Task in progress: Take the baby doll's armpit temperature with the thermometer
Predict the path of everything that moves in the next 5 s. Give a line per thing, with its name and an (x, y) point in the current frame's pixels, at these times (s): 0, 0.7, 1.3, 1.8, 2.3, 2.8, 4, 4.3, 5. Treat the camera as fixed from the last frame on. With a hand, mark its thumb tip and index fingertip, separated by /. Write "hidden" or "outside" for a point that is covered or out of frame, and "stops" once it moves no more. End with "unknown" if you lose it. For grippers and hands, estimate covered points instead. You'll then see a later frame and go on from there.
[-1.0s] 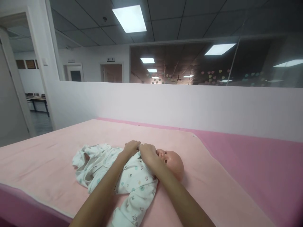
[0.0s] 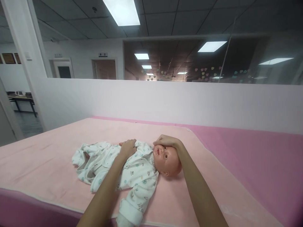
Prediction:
left hand: (134, 147)/(135, 146) (134, 148)/(135, 146) (134, 148)/(135, 146) (134, 148)/(135, 146) (134, 147)/(135, 146) (134, 148)/(136, 146) (143, 152)/(143, 151) (139, 143)/(139, 146) (143, 150)/(144, 151)
right hand: (154, 145)/(156, 150) (154, 145)/(157, 149) (153, 145)/(157, 150) (153, 145)/(157, 150) (152, 145)/(156, 149) (153, 145)/(157, 150) (149, 156)/(152, 156) unknown

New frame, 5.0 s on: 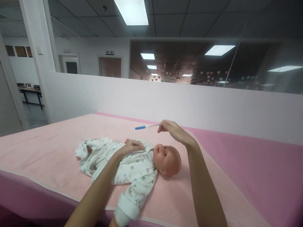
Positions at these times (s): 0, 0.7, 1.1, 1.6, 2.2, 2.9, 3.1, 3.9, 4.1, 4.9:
clear thermometer with blue tip: (148, 126) (145, 120) (145, 129) (171, 191) hidden hidden hidden hidden hidden hidden
left hand: (144, 148)/(145, 149) (144, 149)/(145, 150) (145, 152)/(144, 154) (144, 153)/(144, 155) (143, 153)/(144, 154) (143, 151)/(143, 152) (143, 152)/(143, 152) (142, 158)/(146, 153) (142, 158)/(146, 153) (143, 155)/(144, 155)
right hand: (163, 122)/(161, 131) (159, 119)/(156, 123) (165, 125)/(161, 130) (185, 202)/(179, 199) (148, 159)/(145, 159) (146, 155)/(147, 157) stops

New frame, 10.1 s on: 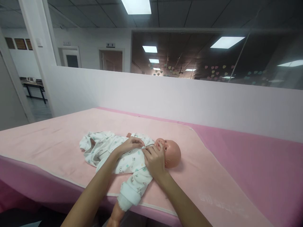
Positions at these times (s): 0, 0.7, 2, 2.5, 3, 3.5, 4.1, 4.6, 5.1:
right hand: (146, 151)/(142, 151) (146, 151)/(143, 151) (148, 152)/(145, 154) (148, 151)/(144, 151) (132, 148)/(129, 146) (135, 149)/(132, 149) (136, 148)/(132, 148) (132, 150)/(130, 149) (131, 151)/(129, 149)

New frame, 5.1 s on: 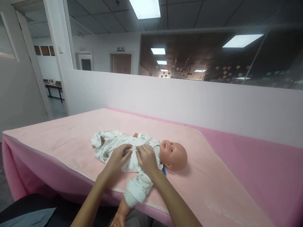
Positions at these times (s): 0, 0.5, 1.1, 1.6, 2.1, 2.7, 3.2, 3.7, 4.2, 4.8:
left hand: (131, 150)/(133, 146) (124, 155)/(127, 148) (125, 154)/(129, 148) (125, 152)/(128, 150) (124, 153)/(126, 152) (124, 152)/(126, 150) (124, 153)/(126, 150) (124, 152)/(126, 149) (124, 154)/(127, 149) (124, 155)/(127, 149)
right hand: (138, 150)/(136, 148) (139, 152)/(134, 149) (129, 149)/(129, 151) (128, 149)/(129, 150) (128, 149)/(129, 150) (128, 149)/(129, 150) (128, 149)/(129, 150) (128, 149)/(129, 150) (129, 149)/(129, 150) (170, 188)/(172, 187)

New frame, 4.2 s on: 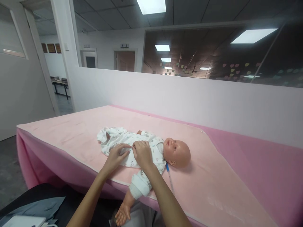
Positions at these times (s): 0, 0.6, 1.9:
clear thermometer with blue tip: (169, 177) (169, 177) (185, 176)
right hand: (133, 146)/(134, 147) (173, 184)/(175, 184) (193, 166)/(195, 176)

